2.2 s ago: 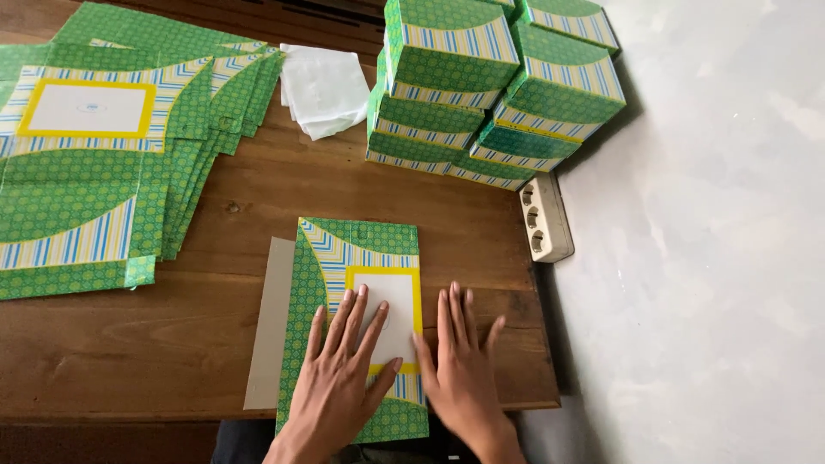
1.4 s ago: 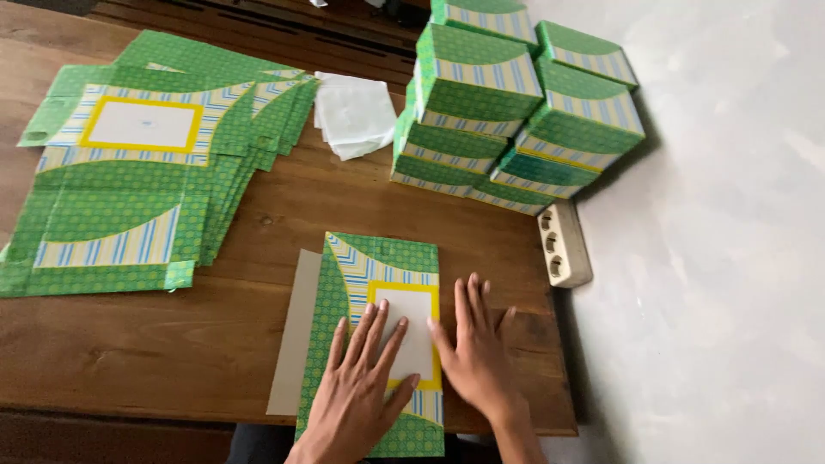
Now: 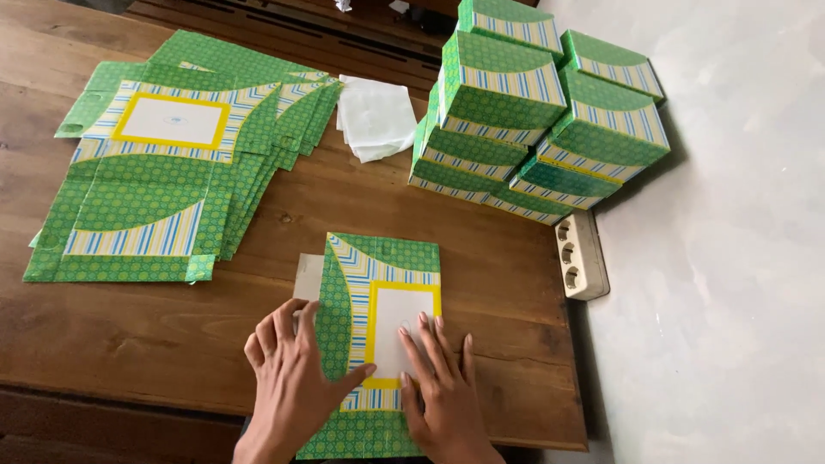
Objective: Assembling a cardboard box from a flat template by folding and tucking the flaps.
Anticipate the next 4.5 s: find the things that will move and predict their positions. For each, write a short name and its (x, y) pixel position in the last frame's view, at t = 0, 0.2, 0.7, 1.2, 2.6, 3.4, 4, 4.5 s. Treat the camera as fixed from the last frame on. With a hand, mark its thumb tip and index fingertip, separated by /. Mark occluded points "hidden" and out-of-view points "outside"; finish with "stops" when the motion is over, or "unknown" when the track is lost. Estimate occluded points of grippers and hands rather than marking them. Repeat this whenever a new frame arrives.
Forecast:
green patterned cardboard box template: (374, 342) (374, 342) (370, 342) (385, 339) (420, 347) (463, 337) (472, 339) (468, 342)
left hand: (372, 367)/(315, 307) (374, 368)/(325, 306) (370, 329)/(325, 253) (370, 294)/(339, 228) (318, 372)/(290, 322) (396, 373)/(423, 334) (400, 331)/(408, 317) (396, 279)/(394, 256)
right hand: (402, 375)/(401, 329) (403, 373)/(401, 327) (403, 373)/(401, 330) (407, 374)/(411, 326) (392, 386)/(401, 336) (537, 378)/(541, 342) (410, 374)/(429, 321) (409, 366)/(427, 320)

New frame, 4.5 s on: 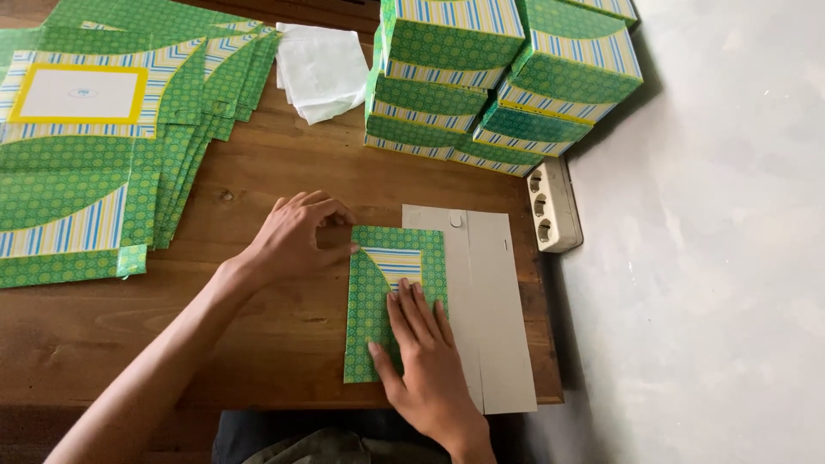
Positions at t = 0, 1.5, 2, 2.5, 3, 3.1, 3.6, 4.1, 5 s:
left hand: (356, 251)/(351, 225) (356, 283)/(354, 240) (348, 249)/(352, 203) (349, 310)/(340, 268) (350, 325)/(342, 266) (349, 304)/(337, 258) (345, 249)/(342, 204) (357, 332)/(342, 278) (376, 397)/(360, 305)
right hand: (372, 342)/(389, 291) (375, 317)/(381, 267) (377, 317)/(382, 267) (378, 318)/(383, 268) (377, 319)/(382, 269) (377, 319)/(382, 269) (377, 318)/(382, 269) (378, 320)/(384, 269) (425, 312)/(450, 284)

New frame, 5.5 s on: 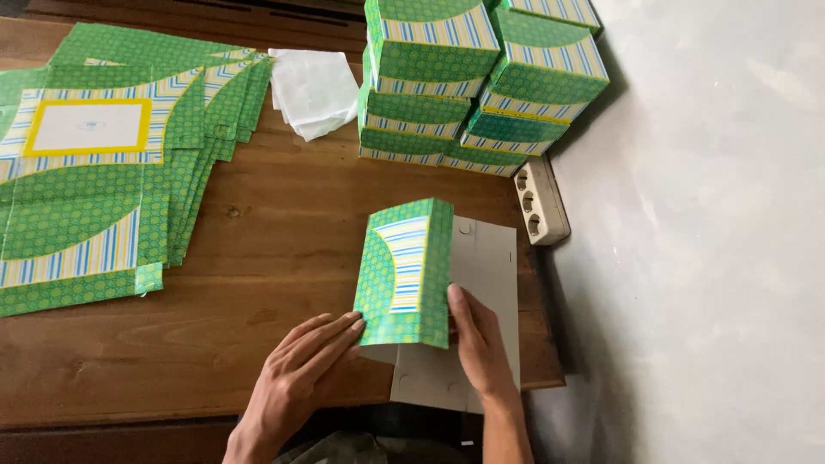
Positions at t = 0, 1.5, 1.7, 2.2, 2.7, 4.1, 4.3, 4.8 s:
green patterned cardboard box template: (436, 296) (368, 309) (367, 304) (329, 316) (319, 316) (322, 308) stops
left hand: (357, 350)/(361, 324) (407, 354)/(395, 291) (404, 355)/(402, 290) (346, 309)/(345, 261) (382, 350)/(400, 302) (407, 344)/(401, 290) stops
right hand: (449, 294)/(424, 280) (449, 340)/(469, 360) (438, 359)/(460, 312) (394, 370)/(396, 310) (413, 334)/(430, 284) (422, 344)/(448, 282) (421, 339)/(447, 280) (409, 255)/(434, 213)

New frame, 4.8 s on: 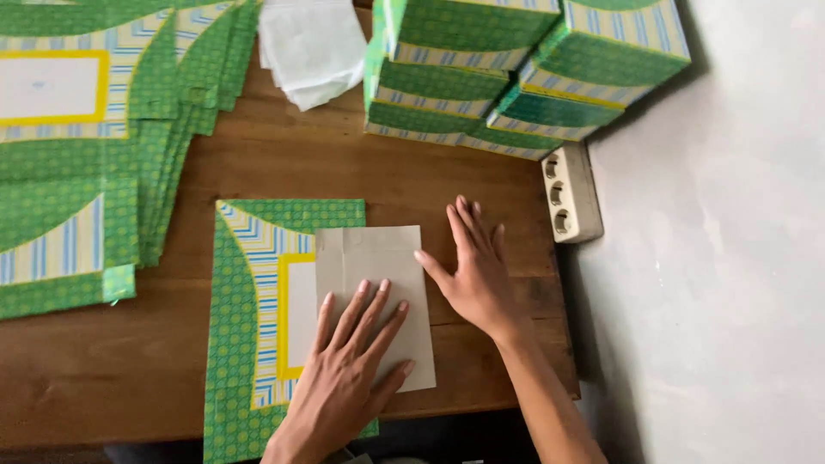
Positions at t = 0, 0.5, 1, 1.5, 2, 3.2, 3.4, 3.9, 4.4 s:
green patterned cardboard box template: (320, 322) (322, 325) (320, 329) (324, 329) (401, 316) (366, 284) (365, 283) (359, 285) (355, 285)
left hand: (413, 365)/(408, 305) (412, 369)/(409, 306) (382, 345)/(324, 283) (371, 348)/(352, 293) (446, 429)/(485, 384) (270, 330)/(252, 268) (281, 332)/(268, 279) (360, 315)/(382, 289) (410, 350)/(407, 261)
right hand: (419, 259)/(449, 209) (422, 310)/(450, 248) (427, 355)/(453, 285) (417, 264)/(441, 216) (508, 298)/(496, 273) (477, 298)/(482, 291) (470, 323)/(475, 285) (516, 321)/(468, 310) (454, 324)/(458, 313)

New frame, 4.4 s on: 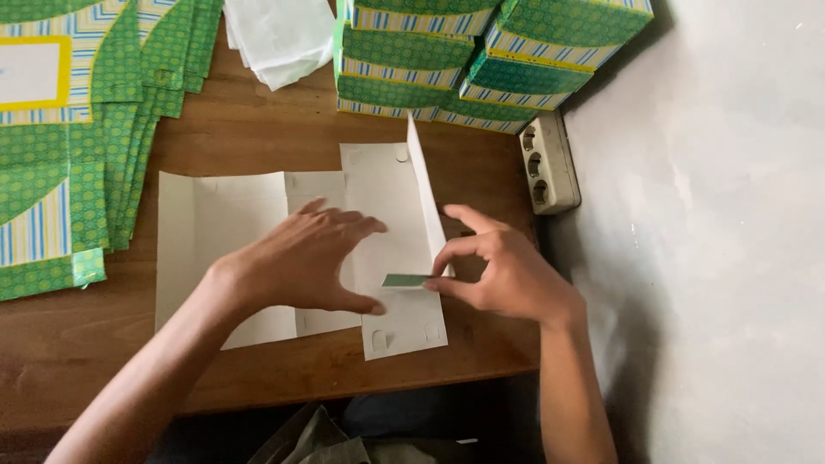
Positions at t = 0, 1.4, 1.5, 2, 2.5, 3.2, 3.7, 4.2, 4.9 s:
green patterned cardboard box template: (329, 255) (309, 246) (310, 245) (320, 250) (321, 250) (313, 250) (310, 252) (304, 252) (299, 261)
left hand: (387, 317)/(383, 233) (409, 280)/(424, 271) (409, 281)/(428, 275) (410, 288)/(433, 284) (412, 296)/(437, 287) (411, 304)/(430, 292) (411, 320)/(432, 303) (411, 329)/(419, 314) (396, 345)/(418, 344)
right hand: (430, 288)/(433, 278) (443, 298)/(434, 304) (447, 297)/(433, 306) (447, 297)/(437, 312) (451, 296)/(439, 311) (445, 302)/(448, 303) (438, 303)/(447, 293) (431, 312)/(430, 303) (458, 241)/(477, 196)

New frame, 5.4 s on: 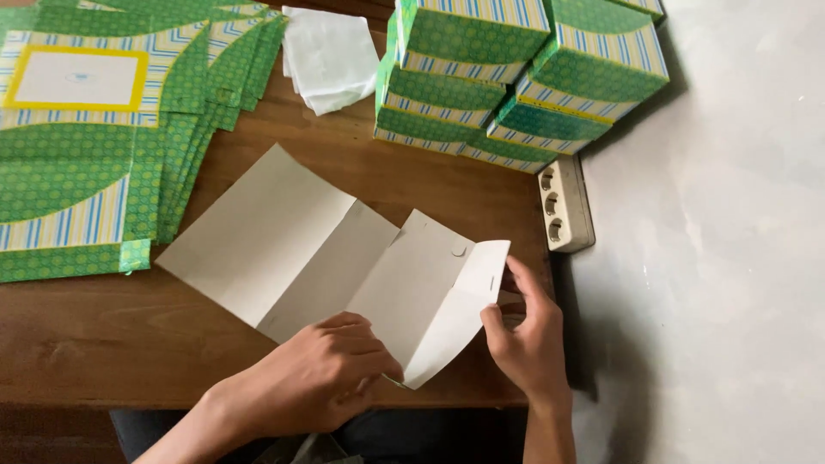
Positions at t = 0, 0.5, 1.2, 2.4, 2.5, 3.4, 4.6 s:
green patterned cardboard box template: (342, 271) (367, 282) (360, 265) (385, 296) (389, 291) (363, 235) (354, 219)
left hand: (381, 377)/(394, 380) (395, 397)/(425, 405) (305, 358)/(313, 348) (363, 242)/(380, 238) (375, 216)/(381, 229) (296, 271)/(289, 265) (279, 249)/(271, 247)
right hand: (494, 307)/(499, 257) (524, 294)/(522, 265) (481, 317)/(451, 290) (343, 407)/(351, 322) (335, 382)/(355, 304) (326, 307)/(368, 274) (315, 317)/(304, 309)

